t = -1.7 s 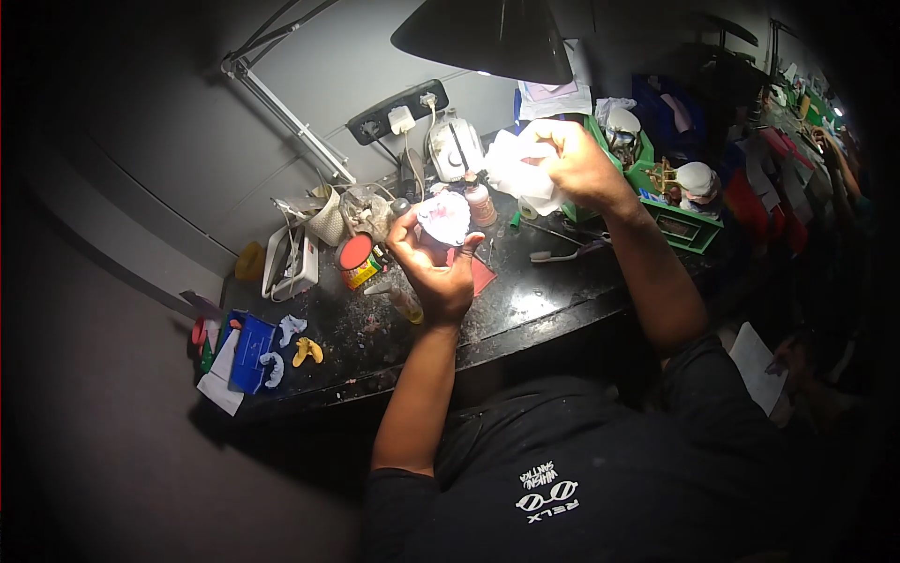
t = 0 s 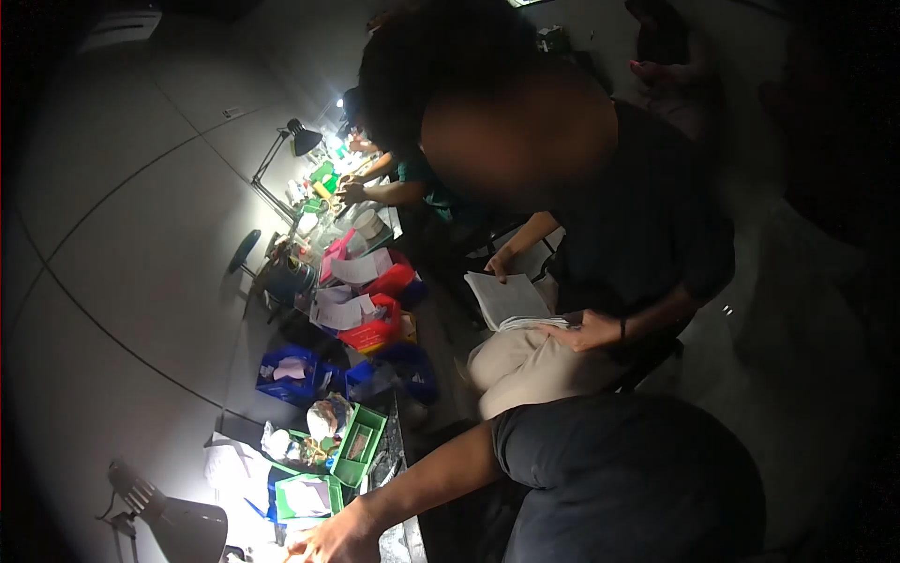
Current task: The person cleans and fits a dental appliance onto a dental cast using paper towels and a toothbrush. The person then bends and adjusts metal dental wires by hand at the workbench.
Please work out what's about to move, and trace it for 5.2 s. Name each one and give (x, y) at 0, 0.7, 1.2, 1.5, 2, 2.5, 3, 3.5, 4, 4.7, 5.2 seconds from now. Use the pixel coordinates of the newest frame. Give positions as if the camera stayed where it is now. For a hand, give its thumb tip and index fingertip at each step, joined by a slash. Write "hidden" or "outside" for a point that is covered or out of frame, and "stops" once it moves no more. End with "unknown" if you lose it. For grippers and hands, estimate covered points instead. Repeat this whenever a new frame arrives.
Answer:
crumpled white paper towel: hidden outside outside outside outside outside outside (247, 519) (260, 542) (266, 540) (268, 541)
right hand: outside outside outside outside outside outside outside (262, 517)/(260, 514) (269, 532)/(264, 527) (275, 530)/(273, 525) (277, 534)/(272, 525)

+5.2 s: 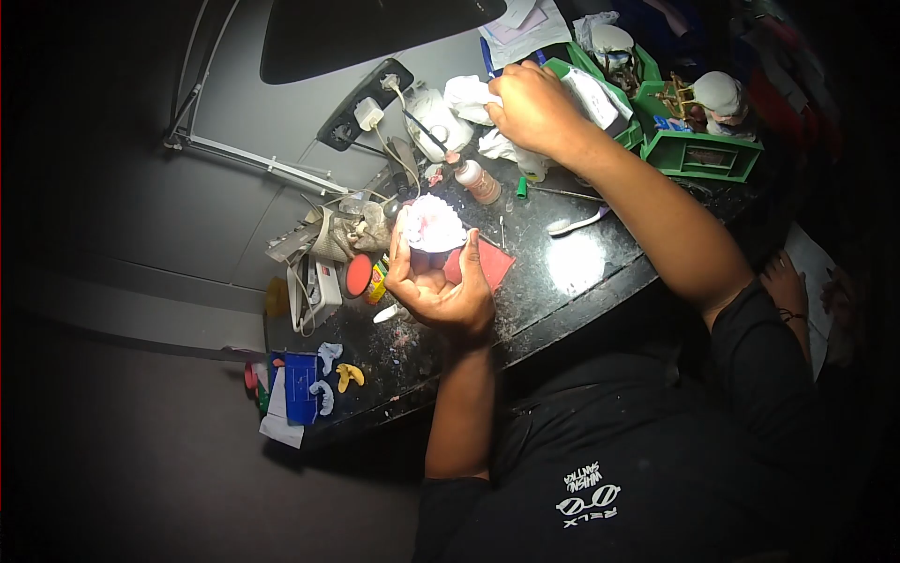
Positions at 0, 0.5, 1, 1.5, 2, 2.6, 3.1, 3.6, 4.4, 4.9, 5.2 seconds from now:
white dental cast with pink appliance: (433, 224) (429, 225) (428, 224) (422, 227) (423, 225) (423, 224) (423, 223) (430, 218) (439, 218) (491, 40) (508, 43)
crumpled white paper towel: (470, 99) (471, 105) (472, 111) (472, 114) (474, 115) (477, 115) (477, 115) (478, 115) (498, 121) stops
left hand: (474, 232)/(406, 231) (471, 230)/(399, 234) (465, 230)/(401, 231) (458, 235)/(389, 235) (460, 233)/(396, 230) (464, 232)/(403, 233) (464, 231)/(400, 229) (453, 226)/(408, 219) (476, 234)/(406, 220) (509, 243)/(397, 221) (510, 243)/(407, 222)

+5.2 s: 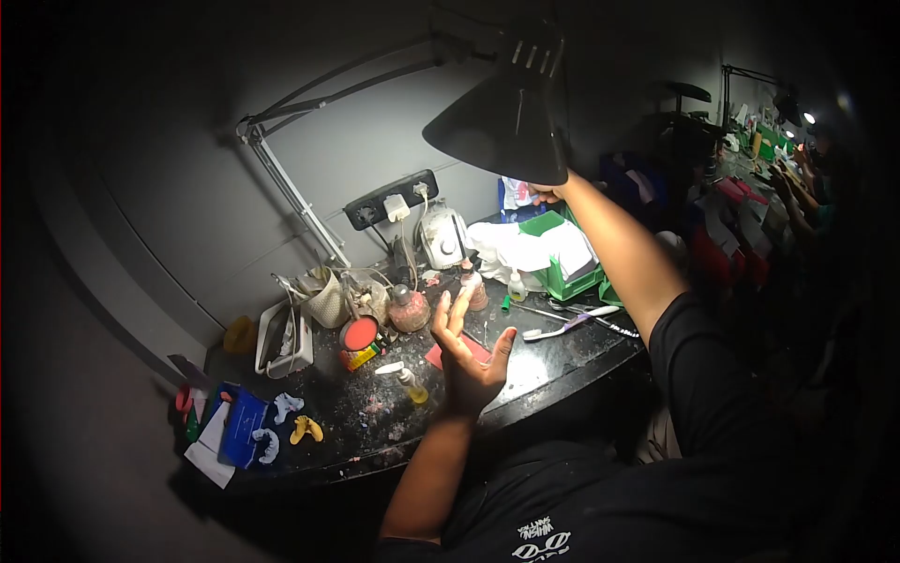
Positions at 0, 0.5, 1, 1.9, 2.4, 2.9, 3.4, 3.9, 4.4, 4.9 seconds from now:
blue plastic bin with paper slips: (520, 200) (521, 197) (522, 187) (745, 260) (749, 372) (747, 379) (729, 350) stops
green plastic bin with white paper: (562, 253) (562, 253) (562, 253) (562, 253) (562, 253) (562, 253) (562, 253) (555, 244) (539, 227) (536, 225)
left hand: (513, 327)/(450, 291) (511, 329)/(465, 291) (511, 330)/(471, 292) (513, 329)/(477, 289) (511, 327)/(481, 291) (482, 320)/(476, 301) (436, 393)/(426, 381) (392, 396)/(376, 382) (390, 393)/(375, 380) (395, 391)/(384, 376)
right hand: (524, 188)/(523, 185) (538, 185)/(537, 175) (516, 148)/(526, 143) (790, 242)/(788, 238) (783, 350)/(783, 342) (764, 352)/(763, 336) (545, 314)/(545, 305) (555, 267)/(566, 254) (541, 234)/(547, 234) (529, 246)/(523, 227)

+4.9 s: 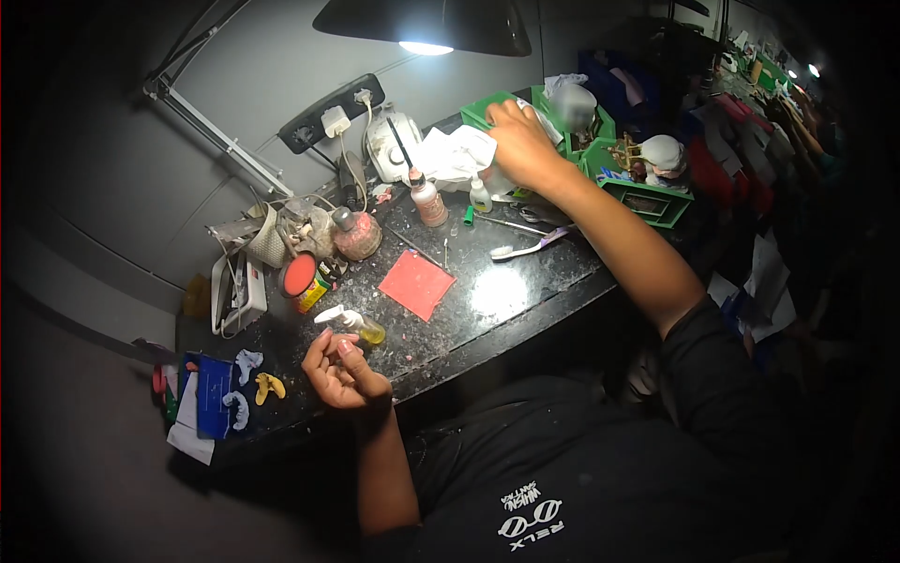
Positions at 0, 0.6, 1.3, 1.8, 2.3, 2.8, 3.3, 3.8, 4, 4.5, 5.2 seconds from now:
clear plastic ruler: hidden hidden hidden hidden (226, 235) (226, 235) (226, 235) (226, 235) (226, 235) (270, 243) (232, 286)
left hand: (339, 341)/(324, 325) (340, 340)/(329, 327) (263, 391)/(275, 344) unknown
right hand: (493, 147)/(485, 126) (483, 153)/(462, 132) (476, 259)/(478, 252) (462, 273)/(467, 262) (476, 481)/(439, 434) outside outside (503, 430)/(438, 423) (247, 245)/(265, 228) (276, 216)/(275, 219) (241, 173)/(231, 173)

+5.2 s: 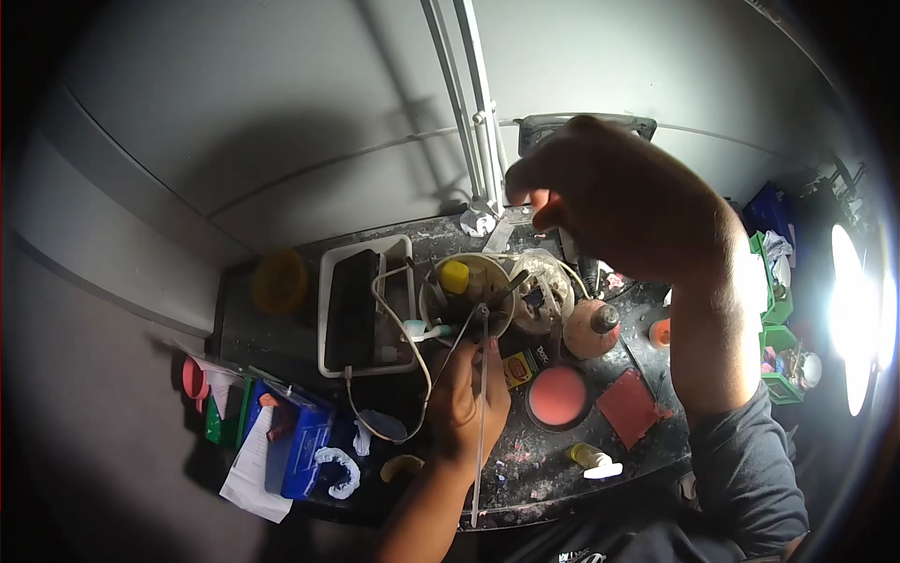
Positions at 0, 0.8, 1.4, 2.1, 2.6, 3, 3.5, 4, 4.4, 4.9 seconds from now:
clear plastic ruler: (480, 415) (480, 415) (480, 415) (409, 257) (517, 307) stops
small silver foil packet: (489, 225) (454, 217) (427, 212) (626, 442) (681, 479) (639, 513) (706, 433) stops
thin metal scalpel handle: (738, 373) (738, 373) (738, 373) (738, 373) (738, 373) (738, 373) (738, 373) (738, 373) (736, 369) (653, 480)
left hand: (490, 340)/(485, 343) (488, 330)/(471, 310) (483, 340)/(458, 312) (450, 262)/(434, 256) (686, 520)/(671, 481) (653, 512)/(646, 510) (592, 441)/(562, 424) (569, 443)/(535, 431) (612, 510)/(605, 522) (646, 487)/(646, 487)
right hand: (545, 206)/(524, 191) (437, 289)/(448, 278) (462, 229)/(458, 218) (689, 466)/(706, 475) (723, 489)/(740, 494) (666, 521)/(670, 509) (724, 433)/(724, 421) (736, 360)/(733, 359) (747, 370)/(748, 361) (713, 456)/(718, 446)

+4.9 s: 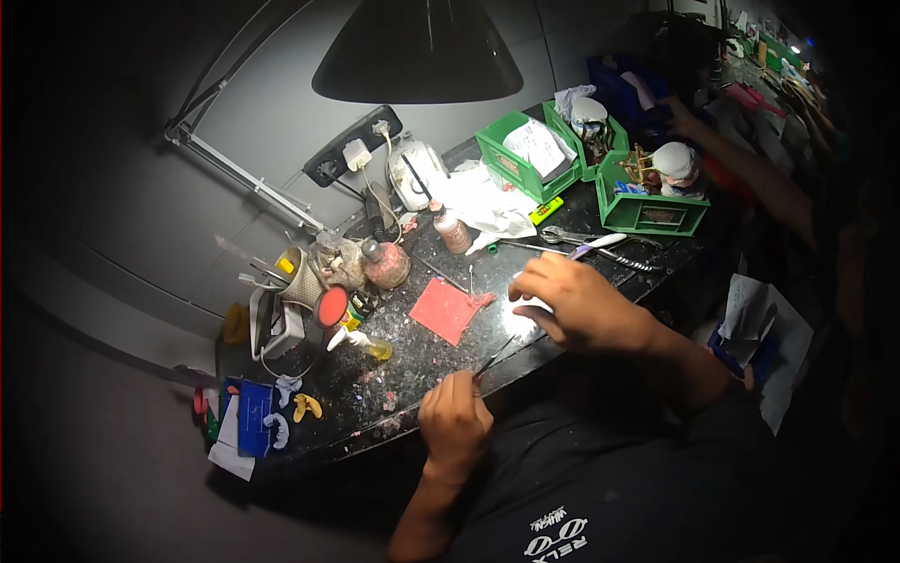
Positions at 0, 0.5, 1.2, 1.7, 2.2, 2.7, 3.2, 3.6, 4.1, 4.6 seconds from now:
crumpled white paper towel: (485, 197) (473, 189) (468, 185) (457, 172) stops
white and purple toothbrush: (584, 249) (584, 249) (584, 249) (556, 271) (578, 246) stops
small silver foil packet: (574, 302) (574, 302) (574, 302) (574, 302) (574, 302) (574, 302) (574, 302) (574, 302) (571, 307) (521, 371)
thin metal scalpel handle: (485, 366) (471, 362) (443, 380) (428, 391) (465, 381) (481, 388) (475, 389) (456, 396) (473, 376) (507, 382)
small scalpel blade: (506, 342) (488, 338) (456, 357) (437, 367) (481, 357) (489, 374) (489, 371) (490, 342) stops
left hand: (478, 375)/(475, 374) (465, 373)/(462, 379) (442, 388)/(441, 393) (430, 395)/(429, 400) (471, 387)/(463, 392) (481, 391)/(485, 389) (478, 403)/(477, 385) (456, 397)/(449, 381) (469, 383)/(464, 364) (524, 375)/(522, 370)
right hand: (522, 311)/(525, 299) (495, 246)/(481, 232) (492, 234)/(489, 210) (561, 260)/(551, 242) (495, 355)/(493, 338) (493, 377)/(491, 370) (496, 364)/(494, 363) (501, 336)/(508, 324) (569, 304)/(569, 286) (540, 360)/(535, 348)

